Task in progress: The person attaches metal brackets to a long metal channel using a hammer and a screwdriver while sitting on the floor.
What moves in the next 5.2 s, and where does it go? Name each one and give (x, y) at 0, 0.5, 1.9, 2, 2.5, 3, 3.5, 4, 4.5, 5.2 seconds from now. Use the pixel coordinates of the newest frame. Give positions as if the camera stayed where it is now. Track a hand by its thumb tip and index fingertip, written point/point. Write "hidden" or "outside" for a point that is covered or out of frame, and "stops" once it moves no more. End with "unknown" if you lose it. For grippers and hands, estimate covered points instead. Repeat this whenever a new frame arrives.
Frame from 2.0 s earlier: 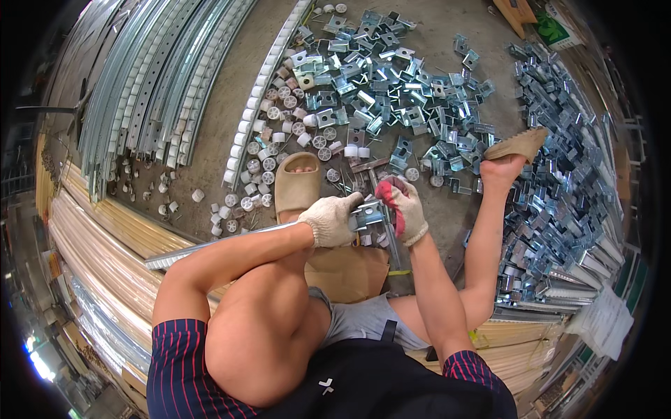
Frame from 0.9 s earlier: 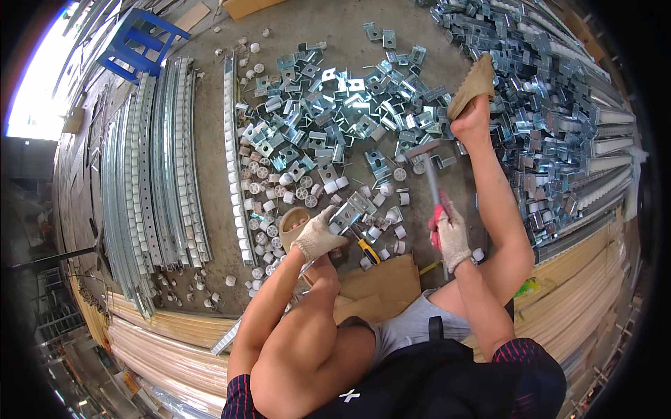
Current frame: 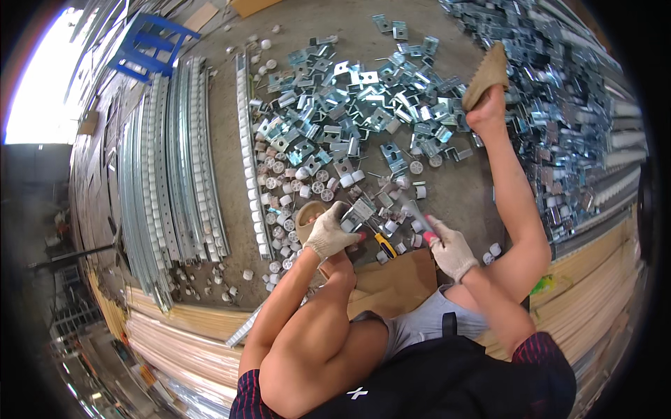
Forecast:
metal-handled hammer: (413, 213) (409, 211) (423, 196) (424, 196) (395, 190) stops
metal channel with white rollers: (296, 278) (291, 279) (143, 280) (135, 283) (294, 261) (296, 292) (287, 283) (296, 286) (307, 275) (314, 281)
shiny metal bracket: (361, 211) (357, 217) (50, 320) (45, 314) (224, 376) (248, 378) (235, 372) (233, 364) stops
shiny metal bracket: hidden hidden hidden hidden hidden hidden (379, 140) (365, 183) (371, 198) (372, 203)
left hand: (361, 233)/(349, 209) (362, 237)/(349, 208) (69, 299)/(78, 285) (59, 294)/(68, 279) (296, 287)/(279, 272) (303, 309)/(288, 294) (328, 232)/(302, 207) (352, 224)/(332, 204) (364, 240)/(347, 214) (371, 233)/(351, 216)
right hand: (430, 237)/(425, 215) (425, 242)/(417, 219) (436, 216)/(442, 196) (436, 216)/(442, 196) (400, 138)/(400, 122) (363, 131)/(362, 118) (379, 148)/(374, 131) (378, 173)/(371, 158) (378, 191)/(378, 178) (388, 195)/(394, 184)

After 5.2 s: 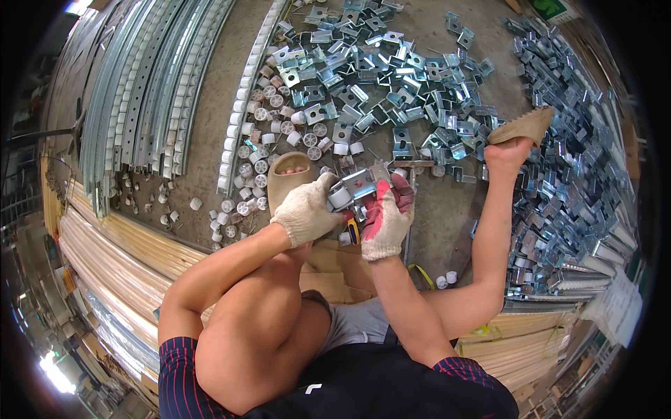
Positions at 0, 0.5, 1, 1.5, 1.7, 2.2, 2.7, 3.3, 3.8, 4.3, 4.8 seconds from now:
metal-handled hammer: (411, 197) (411, 197) (411, 197) (419, 197) (434, 183) (389, 190) (414, 188) (407, 182) (408, 192) (409, 201) (409, 201)
metal channel with white rollers: (267, 241) (263, 247) (265, 242) (252, 240) (248, 240) (247, 239) (248, 238) (240, 243) (240, 245) (217, 160) (587, 152)
shiny metal bracket: (158, 312) (154, 315) (156, 314) (152, 315) (152, 317) (149, 316) (151, 310) (145, 312) (144, 316) (56, 89) hidden
shiny metal bracket: (362, 183) (362, 186) (368, 183) (357, 165) (354, 165) (353, 170) (357, 170) (343, 174) (359, 170) (392, 255) (487, 231)
left hand: (348, 214)/(333, 187) (350, 219)/(341, 188) (352, 220)/(345, 186) (340, 201)/(332, 171) (338, 201)/(330, 171) (339, 200)/(332, 173) (346, 201)/(338, 172) (323, 213)/(305, 172) (251, 254)/(241, 236) (289, 218)/(307, 185) (314, 248)/(324, 219)
right hand: (382, 184)/(393, 176) (385, 186)/(394, 178) (391, 187)/(393, 178) (419, 220)/(420, 215) (440, 205)/(427, 208) (413, 200)/(407, 207) (419, 205)/(413, 211) (416, 205)/(420, 198) (350, 207)/(338, 167) (366, 251)/(369, 228) (534, 186)/(528, 179)

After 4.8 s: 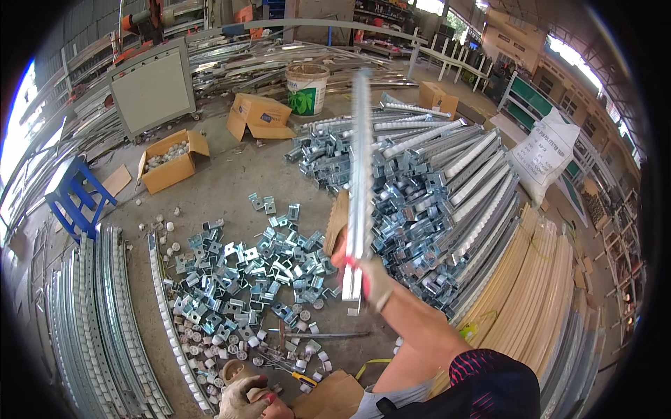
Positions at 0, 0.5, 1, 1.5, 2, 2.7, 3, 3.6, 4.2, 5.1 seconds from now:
metal channel with white rollers: (359, 194) (411, 148) hidden hidden hidden hidden hidden hidden hidden hidden
shiny metal bracket: (363, 76) (454, 130) hidden hidden hidden hidden hidden hidden hidden hidden
metal channel with white rollers: hidden hidden hidden hidden (124, 332) (139, 328) (139, 337) (210, 382) (233, 397) (237, 414)
bunch of metal roller channels: (124, 325) (124, 325) (124, 325) (124, 325) (128, 331) (145, 330) stops
left hand: (271, 397)/(263, 380) (271, 394)/(267, 378) (240, 376)/(228, 371) (196, 396)/(185, 400) (161, 395)/(138, 407) (169, 367)/(163, 380) (193, 409)/(185, 415) outside outside (245, 389)/(245, 391)
right hand: (349, 255)/(343, 256) (377, 158)/(369, 176) (365, 255)/(369, 247) (355, 263)/(357, 252) (336, 314)/(331, 305) (321, 326)/(318, 316) (319, 335)/(318, 325) (310, 330)/(309, 320) (312, 339)/(311, 326) (310, 349)/(306, 335)

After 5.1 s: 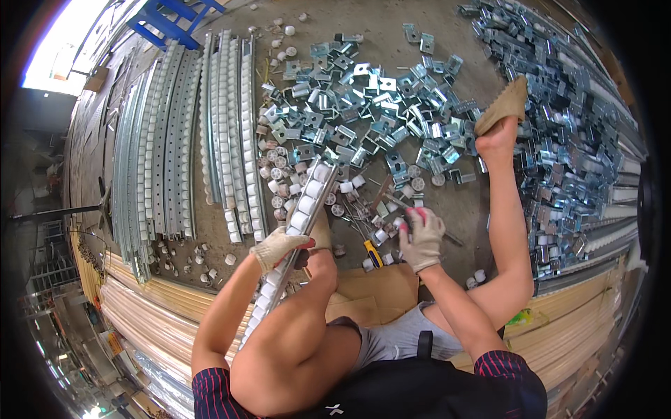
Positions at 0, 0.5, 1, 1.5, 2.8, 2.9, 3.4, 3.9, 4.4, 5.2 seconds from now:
metal channel with white rollers: (283, 262) (303, 267) (303, 265) (311, 275) (315, 270) (315, 272) (315, 270) (318, 266) (318, 267) (311, 272)
left hand: (310, 238)/(308, 238) (327, 258)/(305, 245) (346, 206)/(341, 187) (350, 187)/(345, 191) (353, 192)/(348, 181) (354, 191)/(349, 182) (348, 189)/(348, 179) (352, 190)/(350, 182) (351, 194)/(354, 181) (356, 224)/(340, 201)
right hand: (405, 227)/(412, 209) (354, 208)/(365, 187) (345, 201)/(347, 185) (350, 199)/(354, 184) (362, 184)/(360, 184) (363, 182)/(361, 182) (362, 181)/(360, 184) (349, 202)/(356, 185) (360, 192)/(361, 186) (392, 176)/(391, 174)

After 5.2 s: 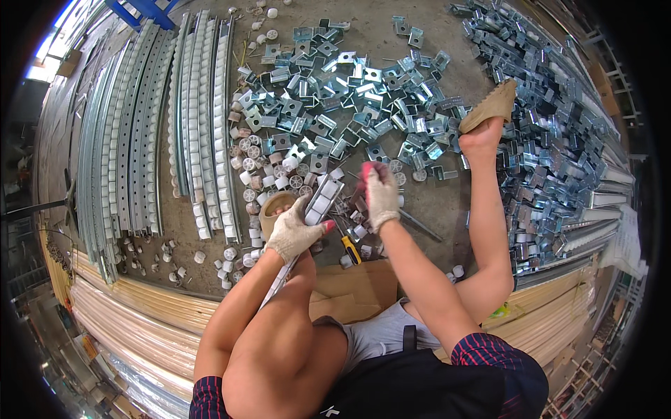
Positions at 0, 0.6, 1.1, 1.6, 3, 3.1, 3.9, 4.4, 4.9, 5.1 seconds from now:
metal-handled hammer: (406, 216) (406, 216) (406, 216) (406, 216) (406, 216) (406, 216) (406, 216) (384, 203) (398, 210) (375, 213)
metal channel with white rollers: (284, 272) (255, 284) (256, 284) (260, 285) (259, 289) (259, 289) (259, 287) (256, 273) stops
shiny metal bracket: hidden (401, 170) (358, 219) (352, 223) (352, 224) (352, 223) (346, 227) (332, 201) stops
left hand: (330, 220)/(311, 196) (314, 248)/(297, 235) (325, 257)/(309, 228) (340, 247)/(323, 226) (338, 248)/(332, 224) (338, 248)/(332, 223) (338, 245)/(329, 227) (322, 227)/(311, 205) stops
right hand: (367, 169)/(365, 167) (388, 172)/(393, 168) (370, 204)/(368, 208) (364, 198)/(355, 202) (363, 203)/(353, 199) (362, 202)/(353, 198) (352, 206)/(348, 210) (401, 223)/(406, 215) (411, 214)/(405, 237) (404, 218)/(400, 240)

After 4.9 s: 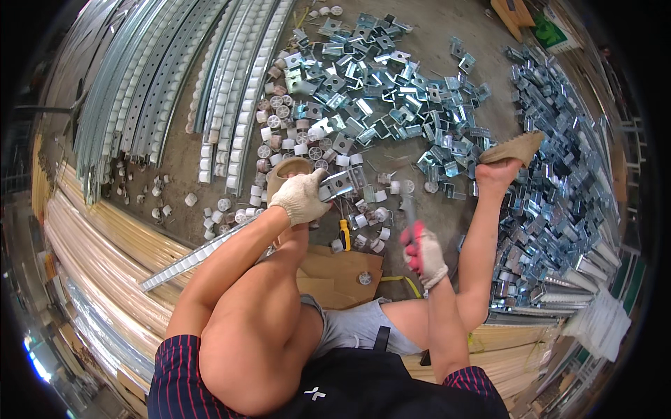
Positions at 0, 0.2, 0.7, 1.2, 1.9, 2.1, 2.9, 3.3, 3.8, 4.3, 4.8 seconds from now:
metal-handled hammer: (410, 213) (386, 209) (433, 192) (392, 209) (368, 215) (369, 215) (377, 209) (443, 201) (410, 200) (387, 201) (414, 209)
shiny metal bracket: (345, 183) (346, 184) (345, 184) (344, 186) (343, 184) (346, 183) (345, 185) (342, 184) (331, 184) (327, 187) (327, 189)
left hand: (328, 205)/(323, 179) (330, 204)/(324, 179) (333, 207)/(326, 176) (333, 207)/(323, 182) (331, 206)/(328, 180) (331, 205)/(327, 180) (334, 212)/(326, 180) (261, 243)/(248, 212) (243, 245)/(231, 226) (245, 245)/(232, 228) (246, 262)/(232, 237)
right hand: (419, 220)/(407, 240) (410, 222)/(399, 242) (425, 211)/(408, 228) (403, 222)/(394, 243) (389, 246)/(378, 266) (385, 243)/(375, 265) (400, 221)/(394, 243) (448, 219)/(434, 234) (415, 216)/(402, 235) (381, 227)/(376, 249) (413, 233)/(410, 239)

